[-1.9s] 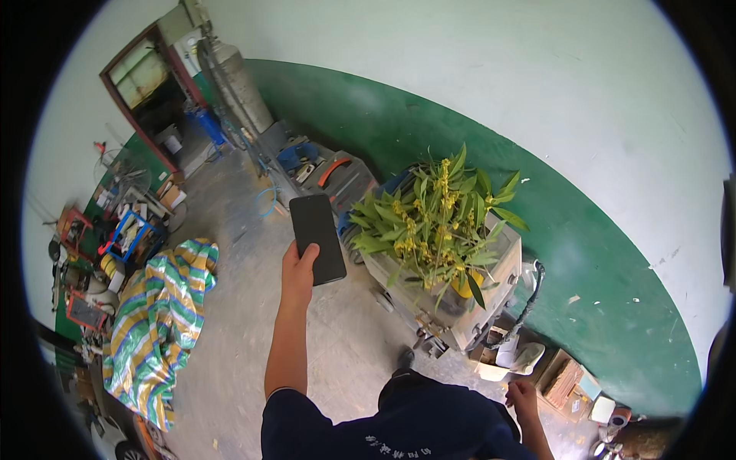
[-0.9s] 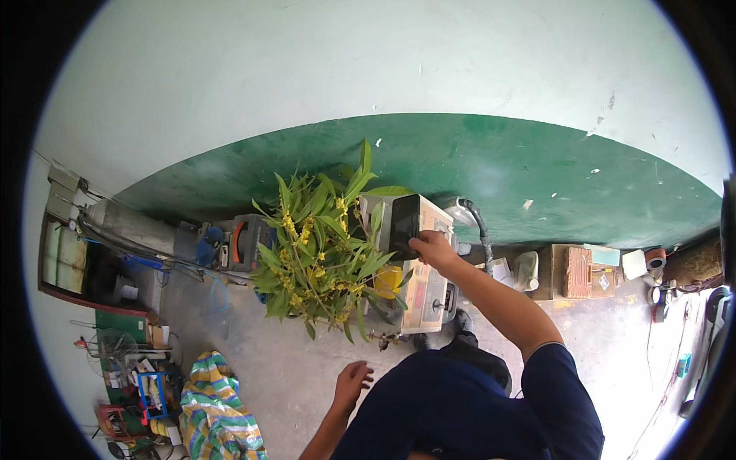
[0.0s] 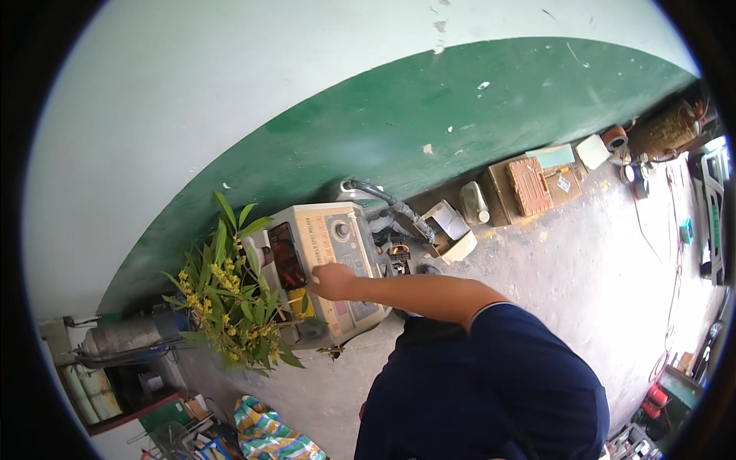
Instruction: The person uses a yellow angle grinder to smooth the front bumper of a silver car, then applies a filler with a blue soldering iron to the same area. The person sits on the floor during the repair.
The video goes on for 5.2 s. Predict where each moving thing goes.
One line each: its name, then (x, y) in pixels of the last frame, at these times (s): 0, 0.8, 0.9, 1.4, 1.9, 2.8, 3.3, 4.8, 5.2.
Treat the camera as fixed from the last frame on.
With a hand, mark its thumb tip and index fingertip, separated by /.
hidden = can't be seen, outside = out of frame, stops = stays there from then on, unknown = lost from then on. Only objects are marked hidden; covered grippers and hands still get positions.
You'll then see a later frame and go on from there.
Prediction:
left hand: (371, 397)/(374, 396) (409, 396)/(414, 392) (410, 406)/(416, 400) (420, 417)/(425, 411) (470, 441)/(465, 439) (437, 416)/(436, 416) (417, 394)/(415, 395) (438, 321)/(435, 317) (434, 309)/(430, 300)
right hand: (311, 287)/(318, 278) (478, 394)/(476, 387) (485, 404)/(484, 397) (518, 412)/(515, 404) (541, 416)/(539, 413) outside (585, 436)/(602, 421) (426, 283)/(418, 270) (386, 259)/(378, 252)

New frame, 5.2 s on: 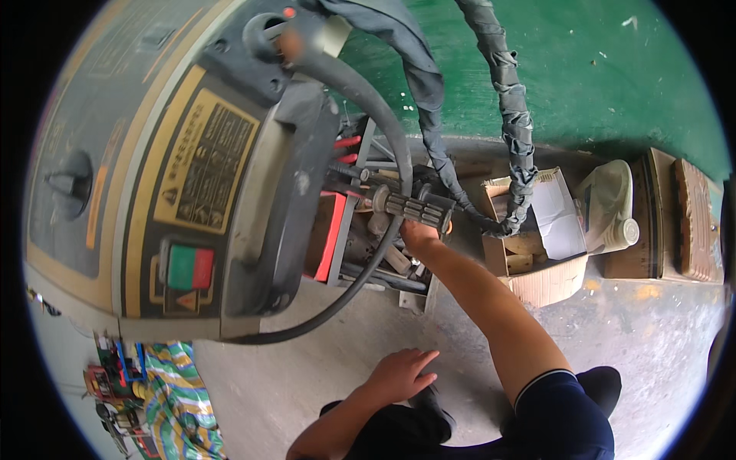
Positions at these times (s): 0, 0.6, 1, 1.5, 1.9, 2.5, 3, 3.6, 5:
yellow angle grinder: hidden (439, 245) (506, 408) hidden hidden hidden hidden hidden hidden
left hand: (435, 375)/(437, 352) (435, 346)/(425, 325) (427, 296)/(476, 308) (485, 344)/(493, 364) (579, 328)/(573, 352) unknown
right hand: (407, 233)/(401, 214) (445, 273)/(454, 256) outside/(505, 431) unknown

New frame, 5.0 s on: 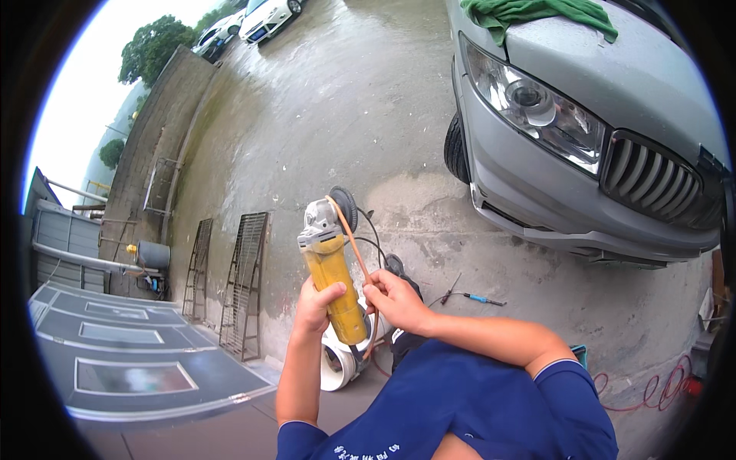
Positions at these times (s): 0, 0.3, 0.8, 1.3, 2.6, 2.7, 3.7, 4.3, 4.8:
yellow angle grinder: (332, 274) (321, 197) (339, 151) (380, 180) (423, 223) (426, 223) (474, 243) stops
black power plug with cord: hidden hidden hidden (442, 198) (450, 311) (447, 310) (442, 323) (452, 271) (442, 251)
left hand: (342, 286)/(342, 270) (325, 216)/(325, 205) (330, 168)/(336, 162) (364, 180)/(379, 185) (411, 222)/(422, 229) (415, 222)/(425, 228) (468, 247)/(473, 239) (450, 269)/(449, 270) (442, 250)/(440, 252)
right hand: (366, 287)/(366, 288) (356, 173)/(353, 180) (390, 221)/(399, 226) (439, 221)/(433, 216) (453, 311)/(450, 311) (446, 305)/(444, 307) (443, 316)/(442, 314) (442, 271)/(446, 274) (445, 376)/(443, 377)

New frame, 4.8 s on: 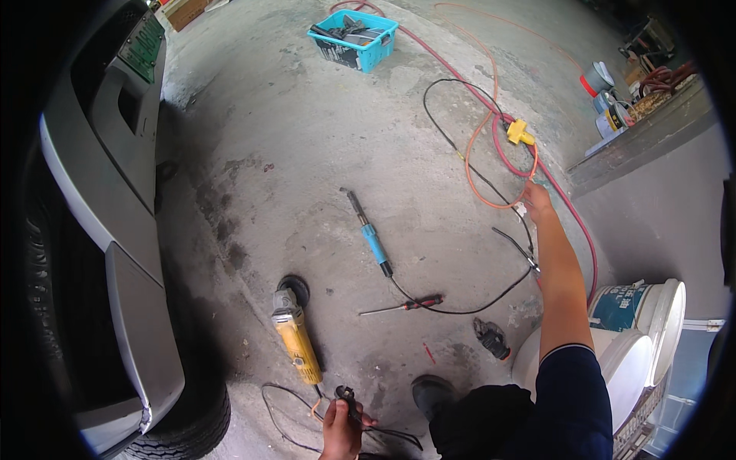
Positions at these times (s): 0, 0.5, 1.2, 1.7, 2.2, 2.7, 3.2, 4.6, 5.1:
black power plug with cord: (345, 396) (339, 416) (331, 426) (364, 386) (416, 308) (412, 309) (394, 321) (384, 362) (482, 352)
yellow extension socket with orange cord: (519, 132) (527, 147) (507, 211) (491, 211) (472, 265) (447, 281) (461, 282) (463, 311) (515, 327)
left hand: (341, 397)/(350, 396) (336, 419)/(346, 421) (330, 439)/(337, 425) (365, 403)/(363, 397) (412, 325)/(412, 325) (410, 322)/(410, 325) (387, 337)/(394, 336) (375, 378)/(382, 380) (475, 368)/(471, 356)
right hand: (525, 181)/(526, 183) (567, 148)/(558, 148) (513, 209)/(530, 210) (498, 221)/(501, 206) (486, 256)/(464, 244) (464, 268)/(444, 251) (474, 251)/(441, 259) (463, 323)/(468, 295) (518, 333)/(505, 322)

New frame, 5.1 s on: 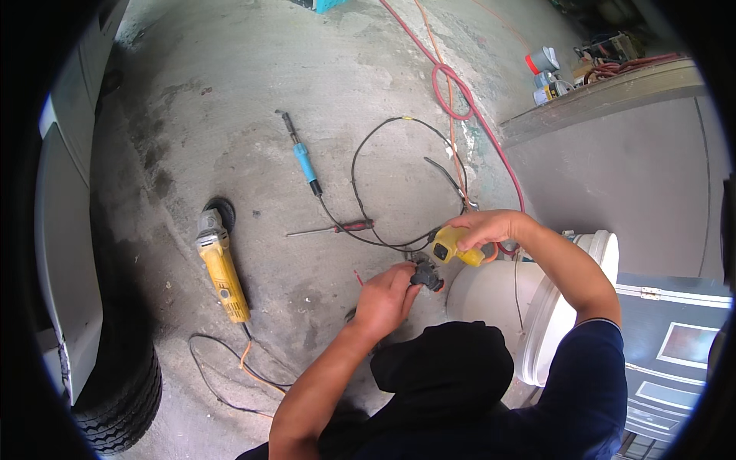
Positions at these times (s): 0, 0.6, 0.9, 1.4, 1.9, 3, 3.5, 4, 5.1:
yellow angle grinder: (221, 269) (221, 269) (221, 269) (221, 269) (222, 263) (264, 290) (255, 301) (269, 321) (122, 456)
black power plug with cord: (421, 273) (427, 267) (427, 268) (452, 245) (480, 230) hidden hidden hidden hidden
yellow extension socket with orange cord: (454, 244) (455, 253) (455, 258) (473, 233) (495, 219) hidden hidden hidden hidden
left hand: (417, 287)/(412, 272) (414, 285)/(418, 270) (412, 286)/(419, 270) (411, 283)/(407, 257) (246, 280)/(223, 285) (302, 412)/(256, 390) (296, 396)/(277, 388) (312, 401)/(269, 381) (155, 455)/(143, 414)
right hand: (458, 250)/(442, 244) (452, 252)/(446, 254) (450, 256)/(451, 261) (469, 236)/(470, 229) (504, 206)/(503, 190) (243, 257)/(251, 248) (235, 271)/(247, 275) (253, 303)/(265, 281) outside/(122, 429)

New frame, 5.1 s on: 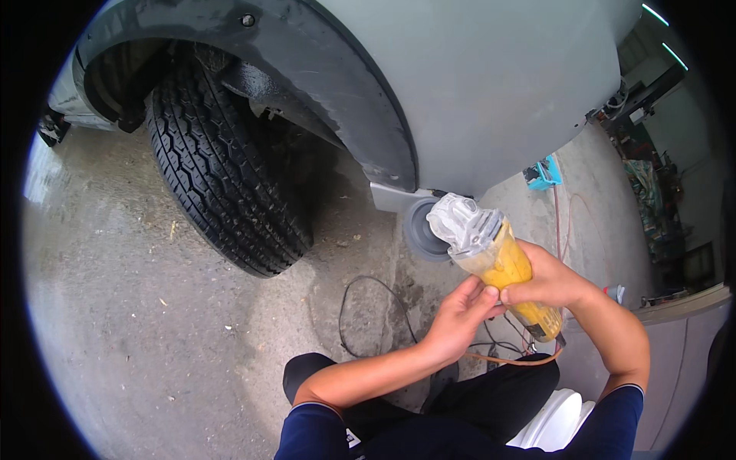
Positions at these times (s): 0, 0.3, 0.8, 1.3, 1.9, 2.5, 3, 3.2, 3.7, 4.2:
yellow angle grinder: (504, 264) (501, 258) (500, 251) (500, 248) (513, 272) (502, 249) (510, 251) (519, 267) (504, 237) (506, 234)
left hand: (491, 287)/(499, 271) (490, 281)/(499, 266) (490, 275)/(500, 261) (491, 273)/(501, 259) (504, 299)/(511, 289) (492, 272)/(502, 266) (500, 278)/(508, 270) (507, 292)/(512, 290) (495, 266)/(501, 253) (496, 264)/(501, 251)

